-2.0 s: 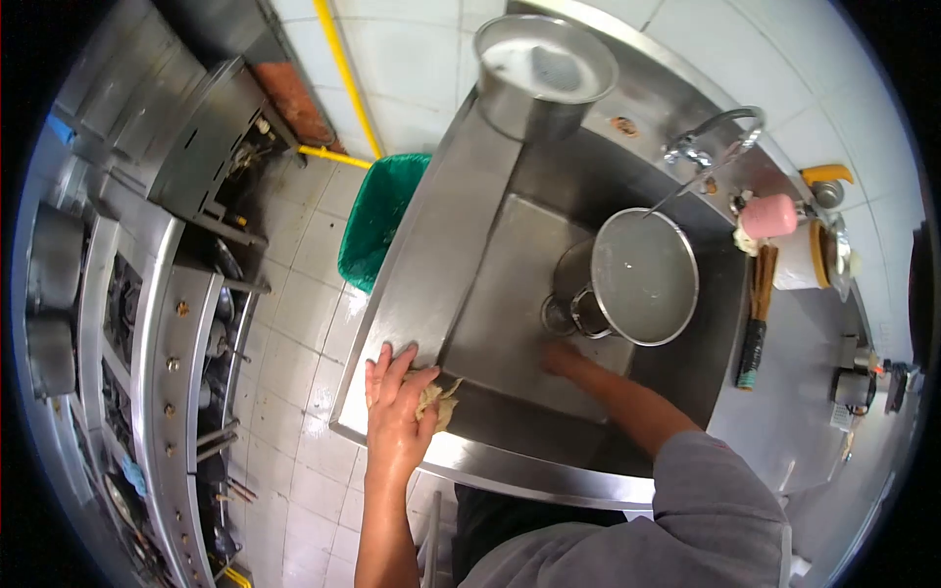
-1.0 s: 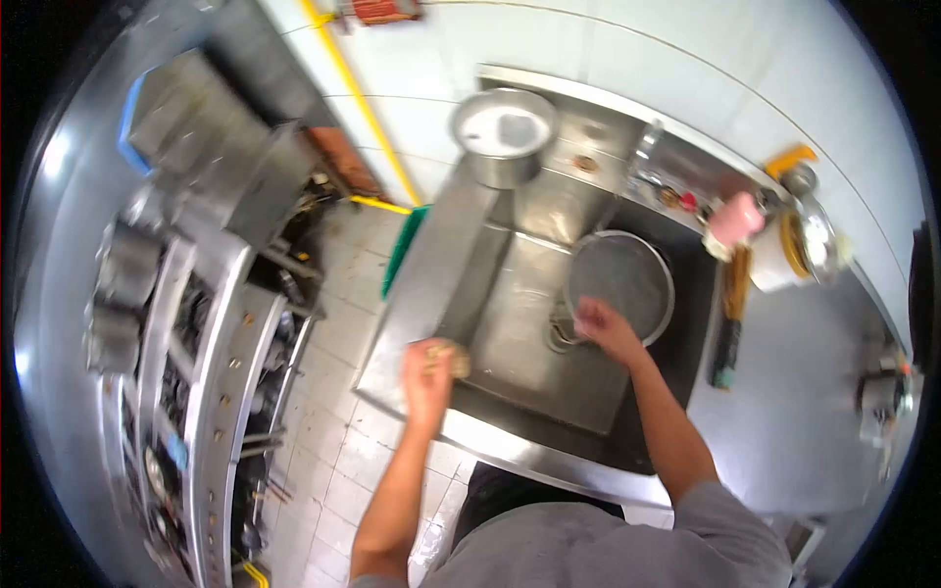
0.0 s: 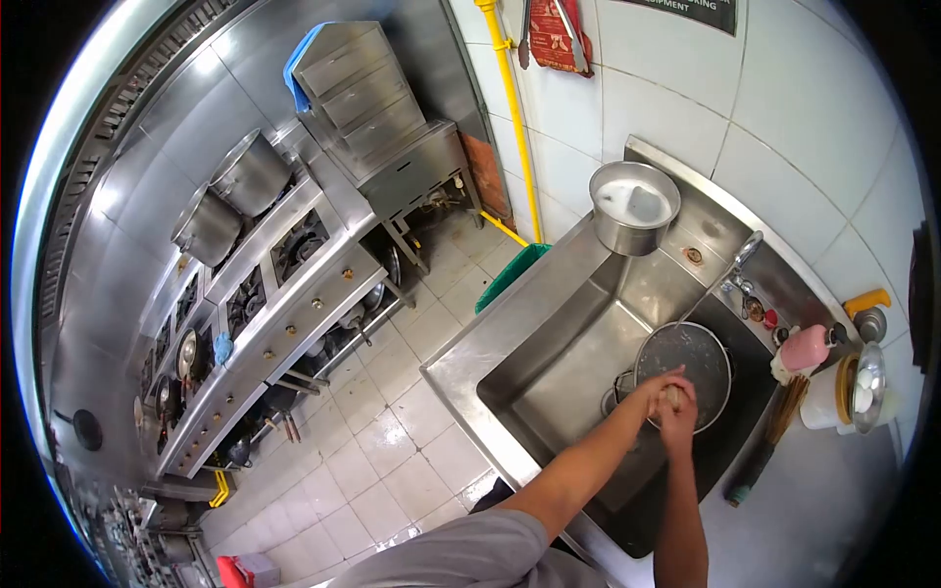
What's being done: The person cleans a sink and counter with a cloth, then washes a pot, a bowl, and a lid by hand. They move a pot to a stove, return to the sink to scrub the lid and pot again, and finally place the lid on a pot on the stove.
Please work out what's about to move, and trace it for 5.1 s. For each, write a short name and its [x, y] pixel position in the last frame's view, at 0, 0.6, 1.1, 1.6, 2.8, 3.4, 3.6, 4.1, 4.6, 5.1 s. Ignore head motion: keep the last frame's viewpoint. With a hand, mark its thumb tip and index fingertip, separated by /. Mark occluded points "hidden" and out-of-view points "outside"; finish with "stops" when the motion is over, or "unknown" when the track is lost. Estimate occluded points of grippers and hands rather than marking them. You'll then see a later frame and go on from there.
tan cleaning cloth: [672, 395] [685, 384] [689, 391] [634, 441] [656, 479] [670, 564] [659, 575] outside outside outside
left hand: [681, 367]/[684, 388] [676, 382]/[673, 380] [686, 379]/[687, 376] [638, 396]/[638, 405] [660, 478]/[649, 466] [659, 565]/[686, 546] [666, 561]/[663, 551] outside outside outside
right hand: [663, 390]/[667, 385] [690, 380]/[698, 381] [668, 406]/[672, 390] [642, 433]/[643, 424] [699, 444]/[680, 459] [710, 559]/[715, 541] outside/[718, 582] outside outside outside

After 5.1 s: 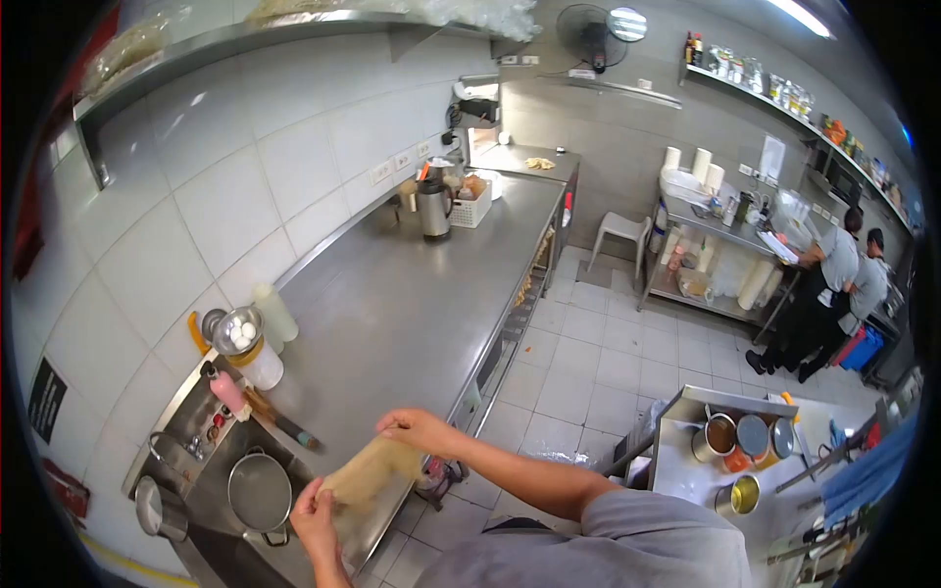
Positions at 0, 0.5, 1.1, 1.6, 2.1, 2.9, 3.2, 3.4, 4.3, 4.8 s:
tan cleaning cloth: [370, 478] [327, 449] [346, 460] [353, 468] [357, 493] hidden hidden hidden hidden hidden
left hand: [328, 489]/[318, 475] [317, 493]/[309, 484] [316, 481]/[312, 479] [387, 483]/[355, 468] [366, 551]/[356, 545] outside outside outside unknown
right hand: [384, 438]/[377, 421] [362, 413]/[361, 408] [347, 411]/[347, 412] [394, 476]/[371, 463] [372, 465]/[366, 460] unknown

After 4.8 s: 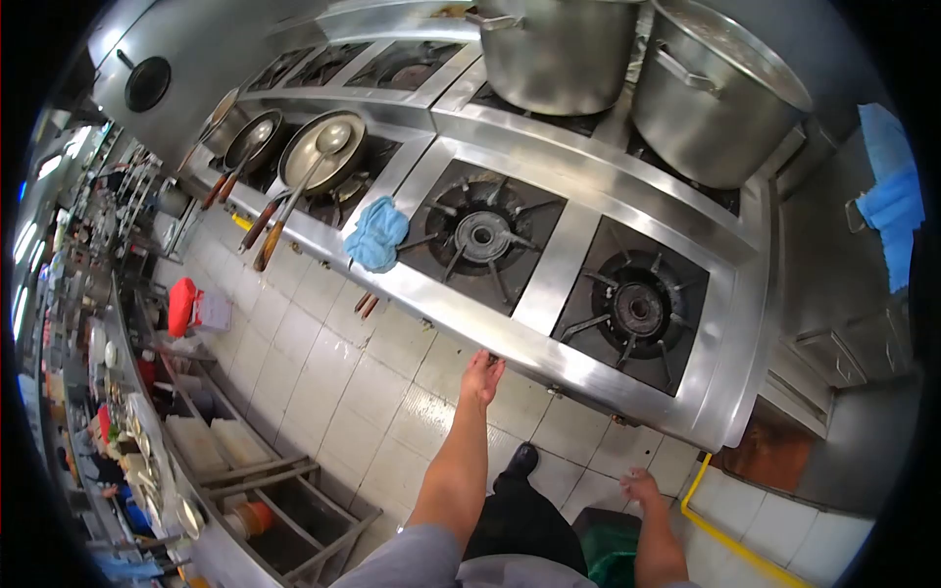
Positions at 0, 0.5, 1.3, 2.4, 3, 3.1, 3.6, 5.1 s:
left hand: [485, 348]/[485, 345] [496, 353]/[484, 345] [523, 436]/[523, 421] [627, 433]/[623, 427] [671, 440]/[682, 438] [670, 440]/[682, 439] [665, 440]/[681, 440] outside
right hand: [620, 475]/[627, 466] [593, 503]/[597, 495] [590, 532]/[594, 528] [604, 351]/[611, 347] [649, 370]/[648, 362] [654, 375]/[656, 367] [643, 379]/[651, 370] outside

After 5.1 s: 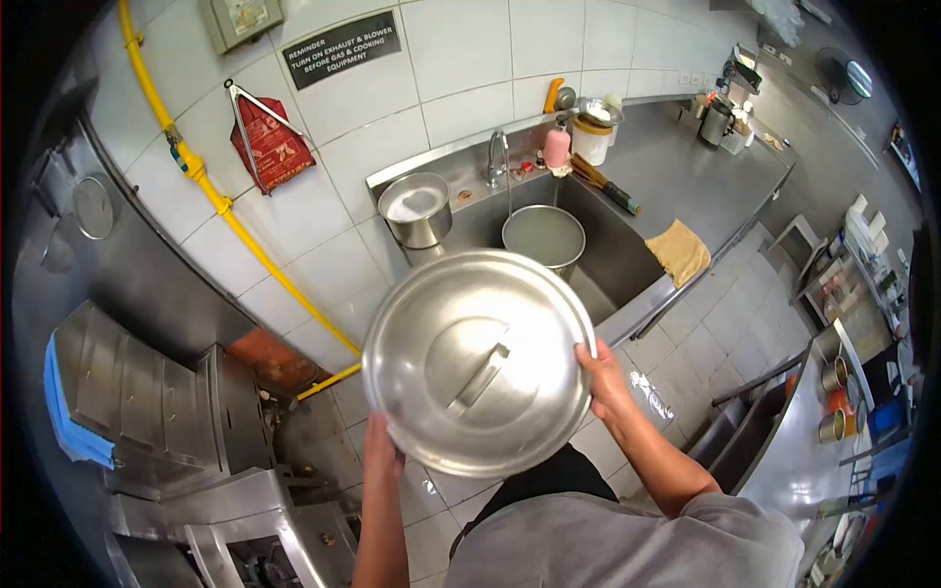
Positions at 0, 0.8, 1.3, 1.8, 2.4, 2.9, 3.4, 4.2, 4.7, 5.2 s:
large steel pot lid: [479, 363] [546, 239] [543, 245] [539, 248] [533, 260] [537, 254] [550, 259] [549, 254] stops
gray scrubbing pad: [421, 200] [421, 200] [421, 200] [421, 200] [415, 201] [493, 202] [511, 224] [503, 244] [503, 226] [516, 220]
left hand: [379, 404]/[392, 393] [494, 264]/[503, 274] [496, 278]/[509, 277] [513, 283]/[506, 291] [506, 282]/[495, 291] [501, 276]/[499, 280] [508, 283]/[500, 288] [508, 277]/[504, 279] [523, 278]/[517, 283] [510, 265]/[500, 275]
right hand: [575, 342]/[570, 336] [596, 230]/[595, 235] [592, 237]/[593, 247] [578, 233]/[583, 213] [406, 222]/[399, 212] [484, 191]/[478, 189] [505, 235]/[497, 227] [498, 245]/[496, 240] [505, 233]/[497, 218] [511, 221]/[508, 213]

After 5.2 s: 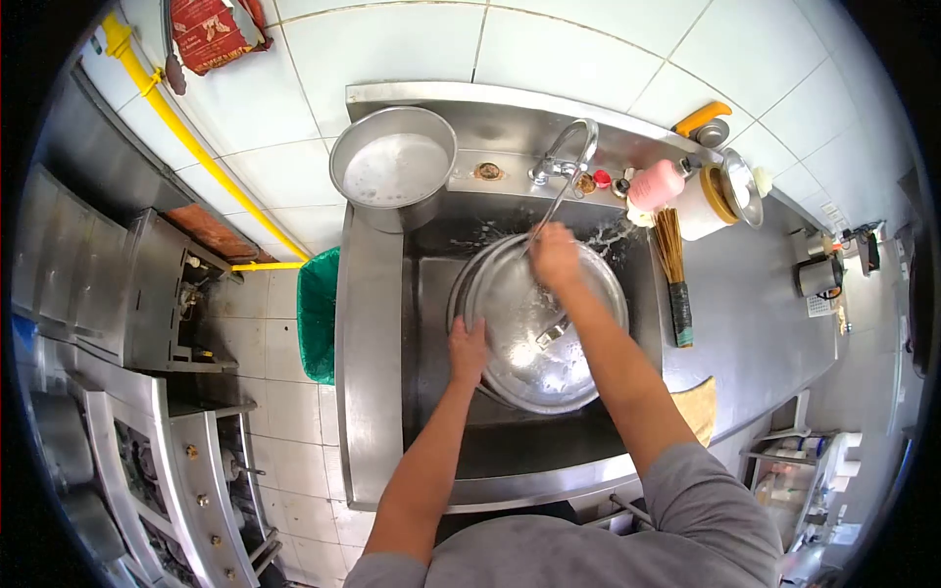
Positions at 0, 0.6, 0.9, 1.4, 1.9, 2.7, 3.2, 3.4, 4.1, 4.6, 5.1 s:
gray scrubbing pad: [538, 247] [533, 285] [513, 325] [524, 308] [534, 266] [481, 289] [471, 271] [564, 226] [548, 228] [585, 231] [489, 306]
left hand: [483, 316]/[467, 311] [476, 322]/[468, 318] [477, 321]/[472, 320] [475, 321]/[468, 318] [474, 319]/[464, 321] [473, 303]/[472, 317] [481, 323]/[473, 331] [478, 326]/[468, 333] [488, 323]/[475, 327] [484, 300]/[471, 310] [477, 302]/[464, 312]
right hand: [529, 248]/[533, 232] [534, 285]/[535, 270] [516, 316]/[514, 303] [524, 300]/[524, 290] [532, 273]/[536, 256] [491, 289]/[486, 272] [473, 271]/[473, 255] [546, 217]/[558, 216] [537, 232]/[549, 217] [576, 230]/[588, 225] [502, 293]/[499, 278]

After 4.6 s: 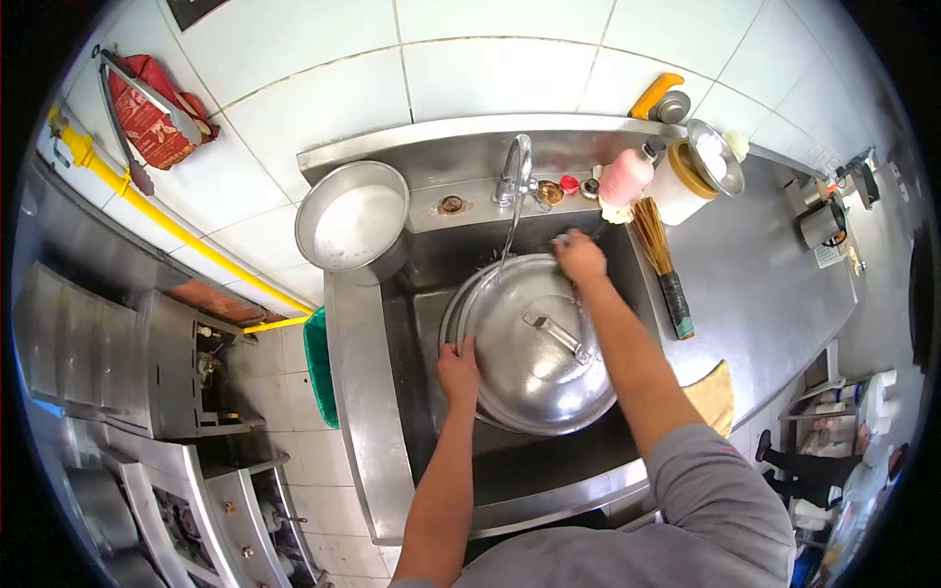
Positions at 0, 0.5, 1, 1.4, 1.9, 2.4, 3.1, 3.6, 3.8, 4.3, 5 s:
gray scrubbing pad: [563, 241] [474, 338] [528, 277] [528, 284] [492, 352] [508, 285] [501, 340] [541, 296] [553, 285] [495, 319] [529, 261]
right hand: [552, 242]/[564, 234] [484, 323]/[480, 309] [518, 301]/[511, 282] [524, 293]/[522, 274] [501, 355]/[497, 350] [506, 291]/[504, 281] [504, 347]/[498, 327] [538, 295]/[544, 279] [543, 289]/[550, 273] [497, 313]/[500, 297] [516, 261]/[524, 252]

